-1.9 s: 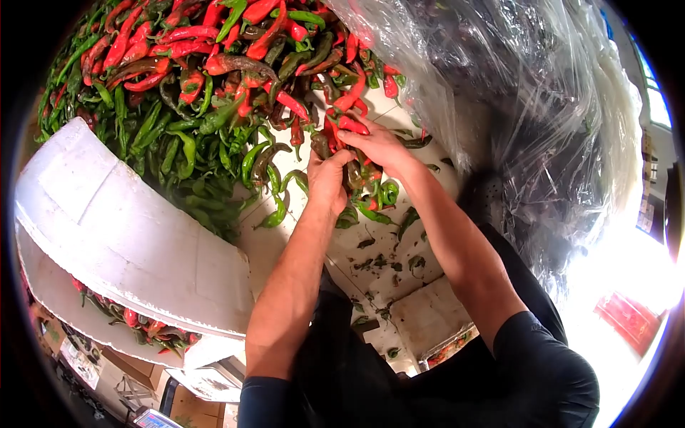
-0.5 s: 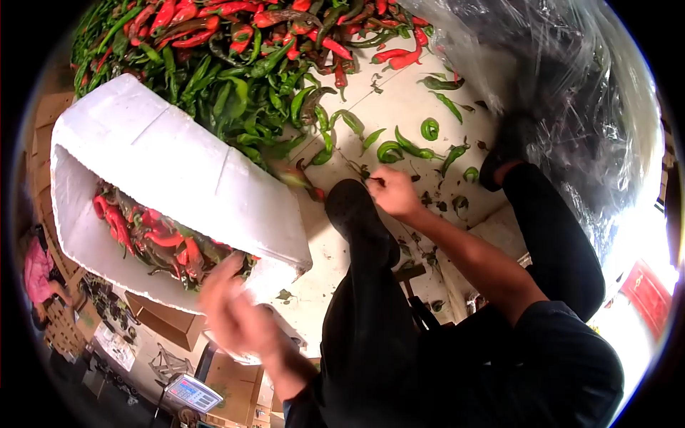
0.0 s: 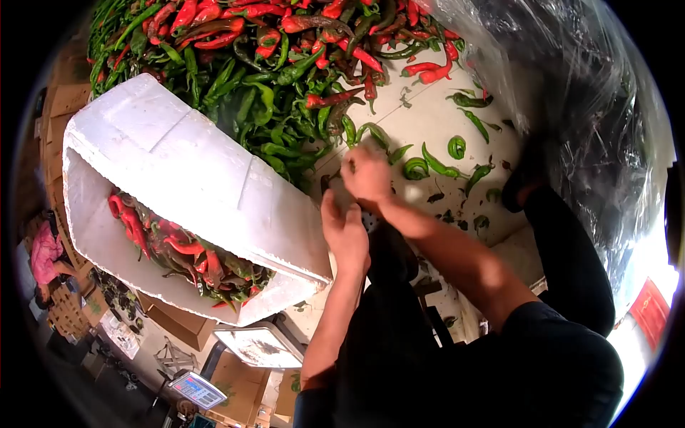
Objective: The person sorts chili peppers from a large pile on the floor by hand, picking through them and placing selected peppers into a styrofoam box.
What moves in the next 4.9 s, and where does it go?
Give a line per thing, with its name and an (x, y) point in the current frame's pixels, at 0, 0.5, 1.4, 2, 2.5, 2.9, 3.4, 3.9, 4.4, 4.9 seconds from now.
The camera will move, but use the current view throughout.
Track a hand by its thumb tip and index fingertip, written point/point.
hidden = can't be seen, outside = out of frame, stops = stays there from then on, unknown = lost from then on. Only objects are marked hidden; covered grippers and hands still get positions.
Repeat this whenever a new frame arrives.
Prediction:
handful of red and olive peppers: hidden hidden (382, 77) (426, 96) (434, 85) (358, 137) hidden hidden hidden hidden
large handful of red and green peppers: hidden hidden hidden hidden hidden hidden hidden (328, 36) (342, 39) (391, 93)
left hand: (352, 206)/(333, 189) (347, 201)/(336, 187) (358, 76)/(359, 77) (419, 100)/(425, 98) (438, 94)/(439, 84) (367, 169)/(328, 121) (103, 334)/(94, 316) (303, 12)/(310, 27) (343, 29)/(328, 36) (386, 105)/(380, 102)
right hand: (345, 162)/(351, 158) (357, 124)/(352, 113) (388, 72)/(390, 67) (427, 96)/(426, 87) (444, 83)/(434, 69) (372, 172)/(366, 103) (291, 182)/(303, 142) (350, 10)/(344, 37) (357, 33)/(355, 35) (410, 89)/(402, 83)

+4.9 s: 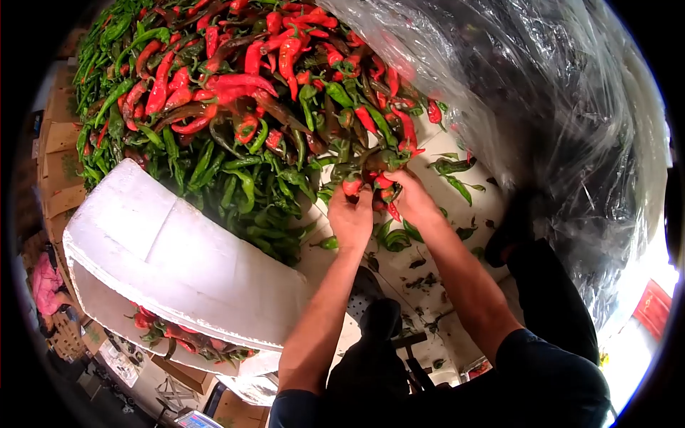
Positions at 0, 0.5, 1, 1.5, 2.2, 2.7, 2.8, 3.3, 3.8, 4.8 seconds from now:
large handful of red and green peppers: (369, 177) (384, 168) (393, 160) (383, 163) (382, 158) (392, 204) (374, 216) (143, 379) (167, 367) hidden
left hand: (364, 190)/(358, 186) (357, 174)/(347, 163) (365, 170)/(350, 142) (357, 155)/(346, 156) (362, 147)/(367, 145) (390, 235)/(385, 208) (371, 257)/(351, 217) (146, 391)/(134, 365) (154, 380)/(152, 365) (250, 379)/(235, 375)
right hand: (388, 173)/(380, 163) (408, 169)/(410, 150) (418, 127)/(413, 131) (408, 142)/(399, 148) (392, 141)/(381, 152) (418, 214)/(403, 193) (401, 230)/(389, 201) (156, 395)/(145, 358) (159, 355)/(169, 347) (158, 311)/(151, 303)

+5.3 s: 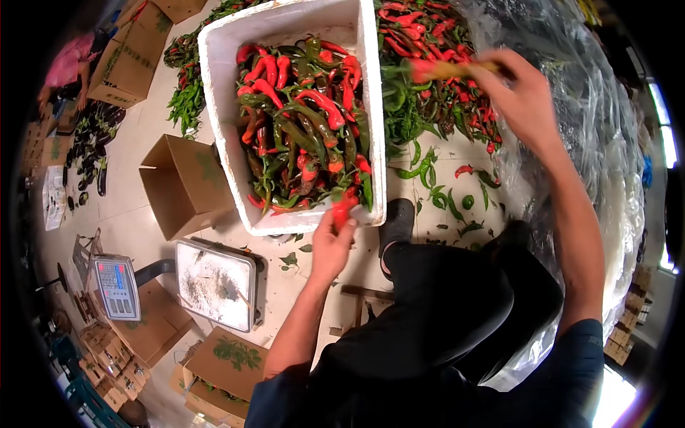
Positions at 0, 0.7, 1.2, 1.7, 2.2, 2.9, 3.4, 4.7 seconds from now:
long red pepper: (342, 209) (331, 203) (475, 210) (509, 227) (498, 218) (490, 215) (454, 193) hidden
left hand: (353, 220)/(350, 211) (329, 208)/(321, 200) (471, 224)/(469, 195) (341, 113)/(341, 100) (336, 127)/(332, 110) (332, 102)/(331, 85) (440, 206)/(449, 200) (346, 209)/(341, 210)
right hand: (478, 72)/(480, 62) (539, 318)/(540, 315) (491, 216)/(484, 196) (512, 215)/(508, 216) (498, 209)/(495, 204) (495, 204)/(491, 198) (468, 179)/(451, 168) (484, 242)/(481, 231)

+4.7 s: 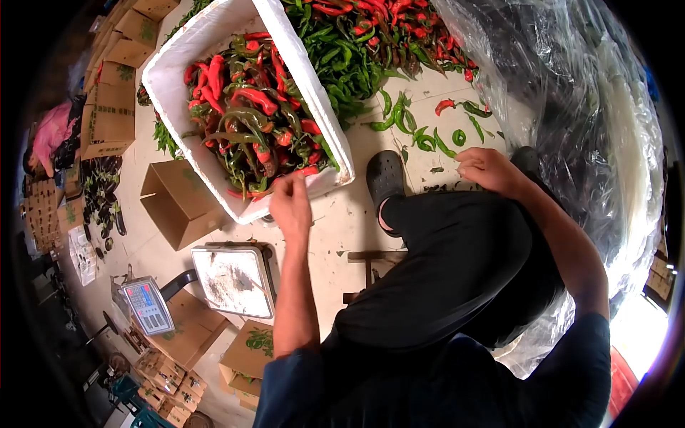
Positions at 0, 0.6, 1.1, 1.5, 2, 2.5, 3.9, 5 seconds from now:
small curved red pepper: (444, 105) (444, 105) (460, 112) (472, 118) (487, 96) (486, 87) (420, 131) hidden
dark green pepper: (476, 110) (476, 110) (476, 110) (476, 110) (476, 110) (476, 110) (409, 129) hidden
left hand: (298, 176)/(298, 178) (408, 188)/(404, 184) (400, 127)/(395, 121) (436, 140)/(437, 137) (440, 151)/(439, 149) (438, 153)/(439, 150) (425, 100)/(434, 101) (193, 75)/(174, 82)
right hand: (464, 172)/(459, 161) (484, 201)/(477, 193) (443, 109)/(441, 103) (472, 117)/(476, 115) (503, 100)/(508, 93) (485, 89)/(492, 84) (504, 148)/(504, 146) (523, 188)/(517, 175)

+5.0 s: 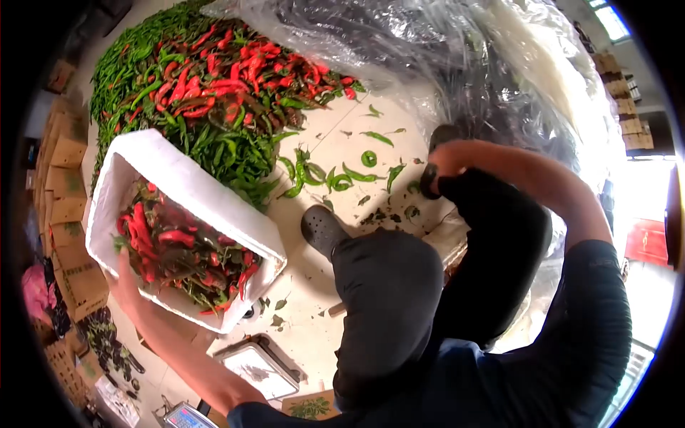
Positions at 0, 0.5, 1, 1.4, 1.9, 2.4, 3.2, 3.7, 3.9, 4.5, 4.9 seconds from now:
clear plastic sheet: (471, 70) (471, 70) (435, 51) (461, 66) (407, 37) stops
slender green pepper: (378, 137) (378, 137) (378, 137) (378, 137) (378, 137) (378, 137) (378, 137) (362, 141) (356, 142) hidden hidden
left hand: (119, 250)/(111, 256) (341, 191)/(346, 193) (336, 195)/(339, 195) (337, 173)/(339, 174) (384, 221)/(390, 220) (376, 198)/(377, 195) (340, 186)/(337, 182) (309, 175)/(307, 170) (313, 172)/(306, 167) (265, 124)/(251, 124) (265, 112)/(247, 113)
right hand: (443, 178)/(433, 167) (368, 83)/(361, 64) outside outside (433, 153)/(431, 150) (392, 176)/(394, 165) (403, 187)/(407, 187) (373, 136)/(372, 129) (352, 138)/(353, 134) (294, 115)/(300, 91) (303, 103)/(306, 101)

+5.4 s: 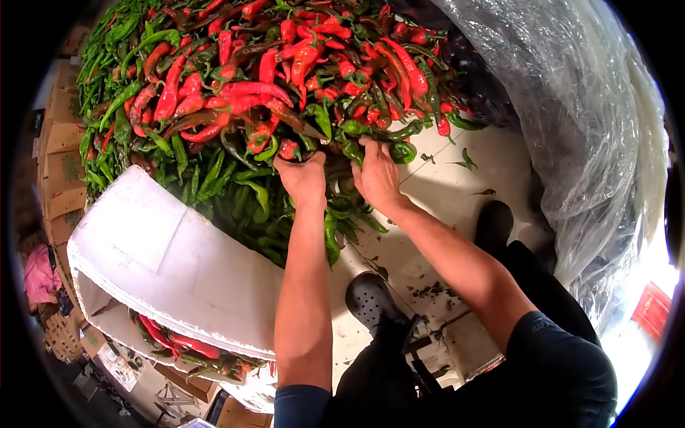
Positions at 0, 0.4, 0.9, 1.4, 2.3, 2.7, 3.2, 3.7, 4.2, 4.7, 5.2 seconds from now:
handful of red and brown-green peppers: hidden (326, 163) (341, 160) (344, 171) (322, 160) (324, 181) (333, 200) (219, 383) (124, 357) hidden hidden
left hand: (321, 152)/(290, 144) (323, 165)/(312, 155) (326, 156)/(324, 149) (328, 173)/(333, 162) (296, 137)/(301, 133) (314, 167)/(311, 162) (348, 202)/(337, 185) (251, 378)/(205, 339) (119, 362)/(119, 344) (280, 413)/(284, 404) (305, 338)/(297, 310)
right hand: (355, 166)/(366, 134) (353, 159)/(361, 120) (353, 147)/(360, 124) (348, 163)/(344, 147) (307, 131)/(309, 135) (338, 186)/(330, 154) (358, 220)/(357, 167) (259, 402)/(227, 365) (95, 372)/(69, 318) (550, 312)/(547, 287) (469, 264)/(455, 209)

